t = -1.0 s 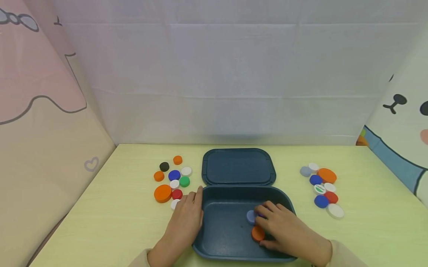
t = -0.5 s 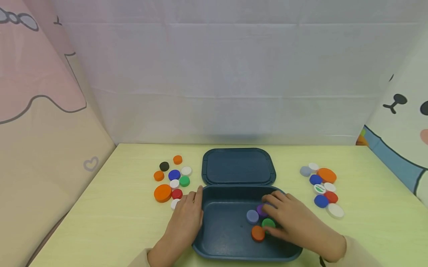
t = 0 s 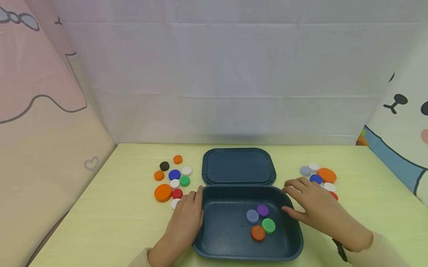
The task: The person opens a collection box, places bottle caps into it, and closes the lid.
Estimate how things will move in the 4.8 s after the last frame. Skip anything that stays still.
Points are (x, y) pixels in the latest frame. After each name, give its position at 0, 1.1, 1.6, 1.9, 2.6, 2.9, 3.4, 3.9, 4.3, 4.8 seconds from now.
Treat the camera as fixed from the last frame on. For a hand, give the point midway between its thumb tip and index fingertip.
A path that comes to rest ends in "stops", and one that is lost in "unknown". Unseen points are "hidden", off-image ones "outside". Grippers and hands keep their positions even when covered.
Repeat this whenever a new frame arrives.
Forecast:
dark blue bottle cap: (322, 201) (322, 201) (322, 201) (322, 200) (315, 198) (307, 196) (289, 197) (263, 212) (252, 221) (245, 226)
right hand: (282, 202) (316, 202) (323, 206) (323, 206) (317, 202) (309, 200) (287, 199) (263, 213) (252, 223) (246, 227)

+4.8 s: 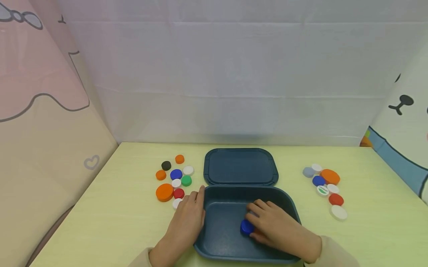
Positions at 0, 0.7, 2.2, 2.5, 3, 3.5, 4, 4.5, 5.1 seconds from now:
large white bottle cap: (339, 212) (339, 212) (339, 212) (339, 212) (339, 212) (338, 212) (339, 212) (331, 206) (304, 201)
right hand: (248, 229) (254, 222) (322, 203) (330, 207) (338, 210) (340, 215) (338, 215) (329, 211) (300, 204)

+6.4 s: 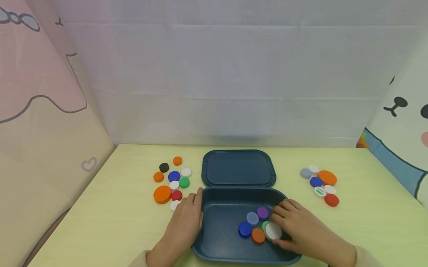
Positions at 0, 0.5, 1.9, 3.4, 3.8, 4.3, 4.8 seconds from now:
red bottle cap: (332, 200) (332, 200) hidden (331, 199) (332, 199) (323, 196) (301, 191)
right hand: (270, 233) (270, 235) (307, 195) (333, 205) (334, 205) (325, 201) (300, 194)

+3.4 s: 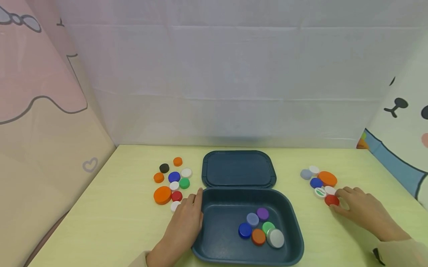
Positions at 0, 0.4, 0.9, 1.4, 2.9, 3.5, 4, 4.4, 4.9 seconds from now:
red bottle cap: (332, 200) (332, 200) (324, 196) (301, 191) (256, 210) stops
right hand: (334, 206) (334, 206) (325, 202) (300, 195) (257, 214) (259, 209) (276, 196) (297, 191) (318, 193)

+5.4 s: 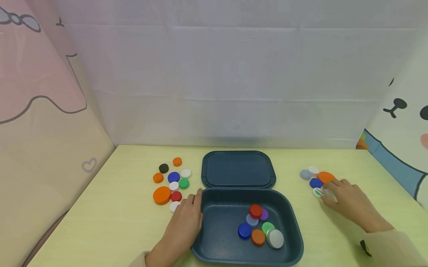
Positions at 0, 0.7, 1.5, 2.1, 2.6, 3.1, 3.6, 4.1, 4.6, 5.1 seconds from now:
white bottle cap with green logo: (318, 192) (318, 193) (310, 190) (288, 193) (267, 211) (261, 223) stops
right hand: (321, 196) (318, 198) (311, 193) (287, 194) (268, 212) (261, 225) (263, 222) (273, 210) (286, 198) (303, 192)

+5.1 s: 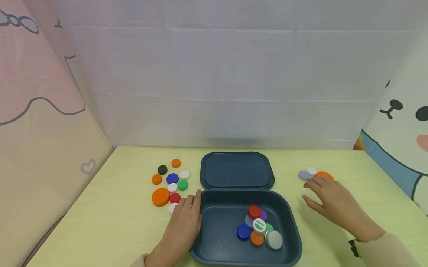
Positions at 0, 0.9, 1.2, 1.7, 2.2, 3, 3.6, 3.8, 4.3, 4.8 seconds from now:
small white bottle cap: (329, 193) (329, 193) (329, 193) (329, 192) (329, 193) (315, 190) (289, 199) (278, 207) (258, 227) (250, 241)
right hand: (301, 193) (323, 194) (326, 195) (329, 196) (329, 197) (314, 194) (288, 201) (278, 209) (256, 229) (249, 244)

